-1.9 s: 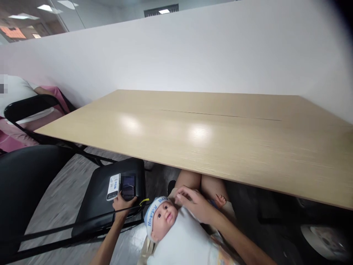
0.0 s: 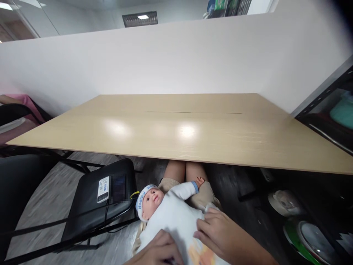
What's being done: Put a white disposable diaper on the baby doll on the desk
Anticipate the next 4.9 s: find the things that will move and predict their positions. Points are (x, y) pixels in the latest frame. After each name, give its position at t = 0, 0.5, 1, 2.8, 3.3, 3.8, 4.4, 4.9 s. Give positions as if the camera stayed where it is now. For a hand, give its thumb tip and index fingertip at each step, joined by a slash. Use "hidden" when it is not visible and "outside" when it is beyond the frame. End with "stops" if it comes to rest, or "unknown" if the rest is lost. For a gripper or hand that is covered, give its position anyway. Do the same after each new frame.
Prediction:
baby doll in white outfit: (175, 225) (176, 216) (166, 217) hidden (195, 142) (192, 124) (188, 112) (188, 111)
white disposable diaper: (203, 249) (209, 233) (214, 221) hidden (170, 154) hidden hidden hidden
left hand: outside (225, 248)/(223, 223) (205, 240)/(211, 223) unknown

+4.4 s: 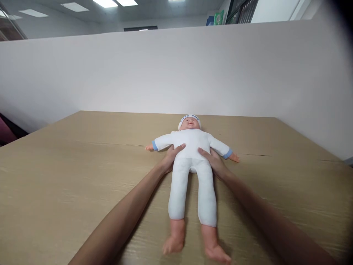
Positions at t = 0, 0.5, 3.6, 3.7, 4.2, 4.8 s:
baby doll in white outfit: (191, 153) (191, 152) (191, 145) stops
left hand: (186, 144)/(188, 140) (185, 143)/(187, 140) outside outside (178, 220)/(163, 228) (154, 220)/(157, 213)
right hand: (199, 148)/(197, 141) (200, 149)/(200, 143) outside outside (247, 230)/(242, 228) (251, 222)/(252, 224)

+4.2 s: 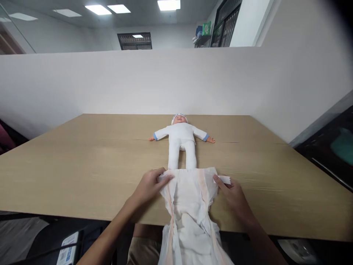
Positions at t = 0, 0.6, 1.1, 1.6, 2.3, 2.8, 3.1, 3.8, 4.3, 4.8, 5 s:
baby doll in white outfit: (181, 137) (181, 137) (181, 137) (182, 137) (179, 131) (177, 129) (178, 129) (177, 129) (179, 133) stops
white disposable diaper: (190, 217) (188, 208) (184, 216) (181, 218) (183, 203) (181, 183) (180, 174) (178, 168) (181, 171) stops
left hand: (172, 177)/(163, 184) (157, 177)/(158, 177) (166, 171)/(185, 164) (181, 179)/(197, 174) (193, 151)/(198, 142) (190, 141)/(194, 133) (186, 136)/(191, 127) (185, 134)/(190, 126) (187, 153)/(193, 143) (168, 169)/(171, 163) (163, 177)/(169, 167)
right hand: (213, 178)/(212, 182) (217, 177)/(220, 182) (175, 207)/(173, 185) (172, 228)/(168, 201) (172, 193)/(170, 173) (170, 166)/(169, 154) (170, 159)/(170, 148) (181, 150)/(179, 151) (193, 155)/(197, 141) (202, 162)/(194, 158) (202, 164)/(195, 164)

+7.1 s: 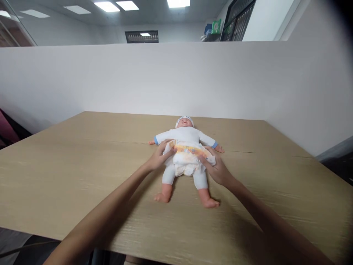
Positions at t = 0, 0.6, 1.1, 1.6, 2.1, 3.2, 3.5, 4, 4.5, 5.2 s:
baby doll in white outfit: (185, 147) (185, 148) (186, 166) (186, 170) stops
white disposable diaper: (186, 158) (185, 150) (186, 170) (186, 175) (186, 175) (186, 175) (185, 176) (185, 179) (185, 180) (187, 181)
left hand: (176, 149)/(178, 145) (179, 136)/(180, 137) (176, 150)/(177, 155) (173, 152)/(176, 157) (171, 160)/(174, 154) (168, 160)/(170, 150) (168, 161)/(172, 152) (174, 202)/(173, 194) (175, 201)/(177, 192) (177, 180)/(175, 176)
right hand: (200, 156)/(197, 150) (195, 139)/(192, 137) (199, 155)/(196, 153) (204, 160)/(202, 161) (204, 163)/(204, 159) (204, 165)/(205, 162) (206, 165)/(209, 160) (202, 214)/(195, 211) (192, 200)/(200, 207) (208, 177)/(210, 176)

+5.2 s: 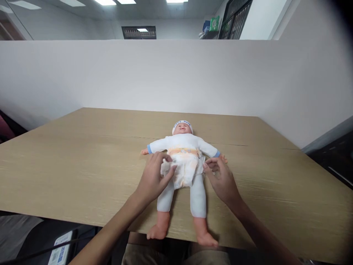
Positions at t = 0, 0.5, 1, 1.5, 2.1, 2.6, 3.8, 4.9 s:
left hand: (175, 166)/(173, 163) (177, 149)/(172, 149) (176, 144)/(176, 139) (201, 160)/(202, 157) (201, 168)/(206, 149) (195, 156)/(201, 141) (194, 150)/(198, 148) (157, 168)/(151, 169)
right hand: (203, 164)/(205, 164) (194, 149)/(197, 152) (196, 149)/(199, 147) (207, 171)/(215, 173) (202, 151)/(209, 159) (196, 150)/(200, 158) (194, 153)/(201, 159) (180, 156)/(176, 152)

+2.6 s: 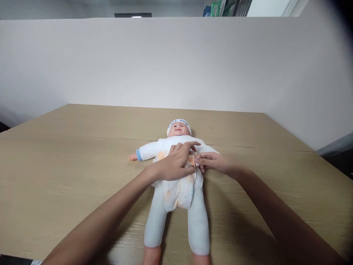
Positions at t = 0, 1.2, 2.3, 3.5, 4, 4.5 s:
left hand: (194, 167)/(202, 147) (192, 158)/(198, 155) (146, 180)/(140, 180) (166, 160)/(160, 169) (160, 158)/(156, 169) (160, 161)/(156, 169)
right hand: (194, 159)/(200, 167) (193, 162)/(201, 167) (173, 172)/(168, 165) (176, 164)/(170, 160) stops

